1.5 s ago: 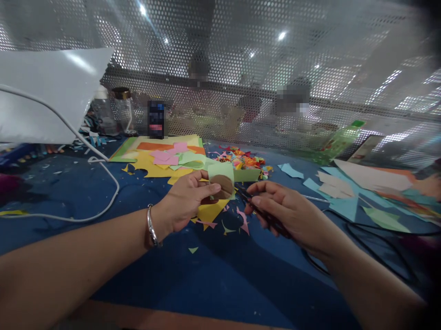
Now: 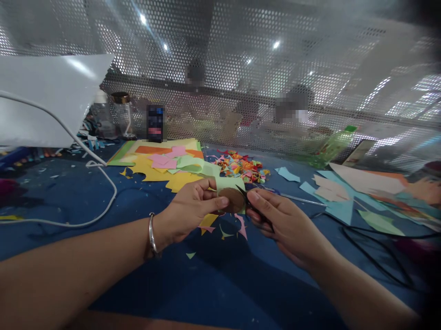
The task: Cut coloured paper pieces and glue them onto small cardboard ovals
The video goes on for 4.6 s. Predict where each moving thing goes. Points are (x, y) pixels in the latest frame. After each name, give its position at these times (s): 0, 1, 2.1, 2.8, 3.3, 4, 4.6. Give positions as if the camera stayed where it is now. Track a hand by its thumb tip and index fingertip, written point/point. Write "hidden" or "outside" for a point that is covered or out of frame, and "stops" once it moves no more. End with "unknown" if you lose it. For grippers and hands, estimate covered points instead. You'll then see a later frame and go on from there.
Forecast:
light green paper sheet: (227, 182) (232, 182) (241, 178) (237, 183) stops
left hand: (236, 202)/(231, 194) (232, 199)/(232, 193) (229, 199)/(223, 175) (230, 202)/(224, 175) (228, 207)/(227, 176) stops
right hand: (246, 191)/(253, 212) (243, 193)/(256, 215) (243, 194)/(250, 214) (241, 195)/(250, 216) (240, 196)/(248, 217) (239, 195)/(252, 217) (234, 205)/(241, 211)

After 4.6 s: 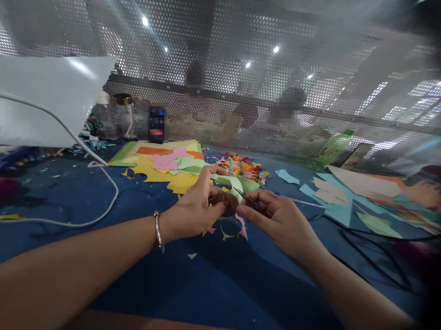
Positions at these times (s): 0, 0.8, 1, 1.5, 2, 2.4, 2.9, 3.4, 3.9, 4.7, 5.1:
large cardboard oval: (226, 204) (226, 191) (223, 189) (232, 200) (232, 198) (232, 197) (232, 200) (233, 201) (235, 204) stops
light green paper sheet: (237, 185) (238, 180) (241, 179) (252, 179) (263, 180) (275, 182) (280, 189) (281, 189) (282, 190) (277, 191) (275, 191)
small dark snips: (251, 202) (256, 195) (248, 195) (249, 195) (247, 193) (248, 194) (246, 197) (247, 197) (247, 198) (247, 200) hidden
left hand: (232, 207)/(226, 178) (232, 194)/(214, 178) (231, 192)/(213, 175) (238, 204)/(223, 184) (236, 205)/(226, 179) (238, 203)/(226, 180) (241, 205)/(230, 196) (241, 206)/(234, 199) (244, 210)/(236, 204) (243, 212)/(237, 208) (243, 214)/(238, 209)
right hand: (237, 206)/(243, 212) (257, 188)/(245, 204) (251, 191)/(243, 209) (250, 194)/(251, 215) (249, 194)/(248, 216) (249, 196)/(248, 215) (248, 198)/(250, 217) (249, 200)/(250, 219) (249, 201)/(255, 221) (249, 201)/(256, 222) (249, 202)/(258, 223)

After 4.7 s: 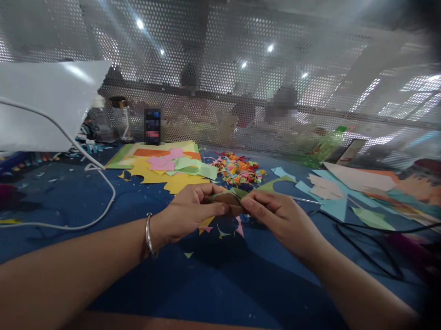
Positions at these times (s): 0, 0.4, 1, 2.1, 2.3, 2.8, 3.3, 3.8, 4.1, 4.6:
light green paper sheet: (267, 188) (265, 188) (264, 190) (262, 193) (246, 213) (241, 220) (241, 216) stops
small dark snips: (239, 198) hidden hidden hidden hidden (255, 197) (247, 191) hidden hidden hidden
left hand: (235, 210)/(230, 206) (235, 211)/(231, 207) (232, 213)/(230, 207) (228, 216)/(229, 209) (227, 215)/(227, 203) (236, 209)/(226, 196) (234, 201)/(229, 201) (235, 206)/(228, 205) stops
right hand: (241, 199)/(249, 219) (241, 200)/(251, 221) (241, 201)/(251, 221) (240, 202)/(251, 223) (242, 198)/(247, 218) (235, 202)/(243, 210) (248, 191)/(251, 214) (240, 198)/(248, 218) stops

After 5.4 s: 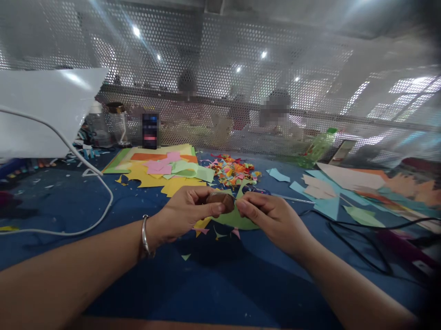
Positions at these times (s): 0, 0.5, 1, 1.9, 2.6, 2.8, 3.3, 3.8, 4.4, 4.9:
large cardboard oval: (221, 203) (221, 205) (221, 204) (221, 207) (221, 210) (221, 210) (219, 213) (218, 215) (218, 231) (208, 237)
light green paper oval: hidden hidden hidden hidden hidden hidden hidden hidden (211, 243) (205, 253)
left hand: (230, 209)/(224, 211) (231, 213)/(230, 208) (232, 211)/(228, 206) (230, 215)/(232, 210) (228, 219)/(222, 219) (228, 219)/(219, 220) (224, 226)/(220, 224) (222, 227)/(222, 225) (222, 239)/(222, 234) (218, 210)/(220, 205)
right hand: (236, 201)/(248, 222) (234, 204)/(247, 223) (235, 202)/(249, 222) (234, 205)/(243, 226) (232, 207)/(246, 228) (232, 208)/(247, 227) (231, 210)/(246, 229) (229, 210)/(243, 230) (243, 192)/(245, 209) (267, 183)/(256, 193)

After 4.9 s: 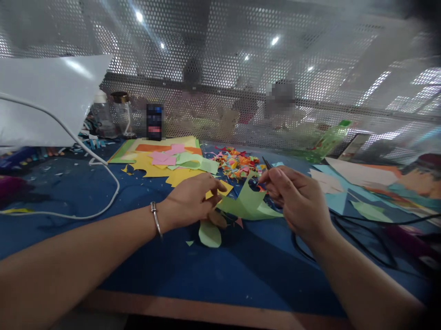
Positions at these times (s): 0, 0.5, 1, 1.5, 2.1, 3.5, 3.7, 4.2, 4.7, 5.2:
large cardboard oval: (217, 219) (217, 219) (217, 219) (217, 219) (211, 224) (210, 214) (208, 216) (217, 213) (221, 215) (226, 220)
light green paper sheet: (249, 204) (264, 190) (193, 161) (185, 163) (172, 164) stops
small dark snips: (268, 167) (280, 160) (250, 198) (248, 200) (248, 203) (226, 214) (223, 215) (240, 204) (232, 212) (234, 208)
small cardboard oval: hidden (188, 209) (188, 209) (188, 209) hidden (193, 207) (193, 208) (200, 212) (202, 212) (204, 204)
left hand: (222, 199)/(224, 195) (235, 181)/(237, 183) (174, 166)/(171, 165) (163, 174)/(154, 174) (217, 229)/(212, 213) (192, 204)/(196, 201) (193, 208)/(197, 204) (202, 204)/(202, 200) (203, 210)/(200, 207) (206, 198)/(203, 194)
right hand: (273, 172)/(261, 184) (284, 165)/(272, 178) (233, 197)/(249, 210) (235, 203)/(250, 211) (236, 206)/(250, 211) (214, 223)/(217, 214) (217, 221)/(218, 212) (227, 207)/(232, 209) (224, 226)/(223, 210) (221, 212)/(224, 209)

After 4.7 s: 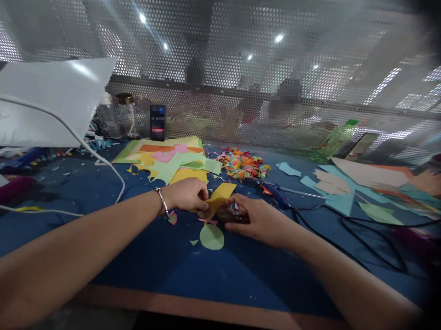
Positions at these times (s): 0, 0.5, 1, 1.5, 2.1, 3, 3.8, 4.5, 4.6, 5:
small dark snips: (236, 213) (238, 208) (231, 204) (236, 202) (236, 200) (245, 193) (242, 192) (238, 189) stops
yellow paper strip: (220, 196) (224, 182) (217, 164) (212, 170) (210, 171) (214, 173) (218, 173) (214, 166) stops
small cardboard oval: (205, 212) (207, 204) (216, 197) (219, 196) (222, 194) (224, 196) (226, 198) (227, 191) stops
left hand: (206, 209)/(204, 207) (210, 198)/(207, 194) (221, 191)/(221, 191) (221, 187)/(225, 191) (227, 196)/(228, 191) (231, 192)/(232, 190) (239, 200)/(235, 190) (235, 193)/(228, 178) stops
right hand: (228, 226)/(227, 210) (225, 212)/(228, 209) (222, 211)/(225, 197) (226, 205)/(232, 194) (224, 203)/(233, 194) (229, 195)/(233, 197) (228, 197)/(233, 202) (237, 187)/(244, 206) (237, 189)/(242, 206) (236, 188)/(240, 206)

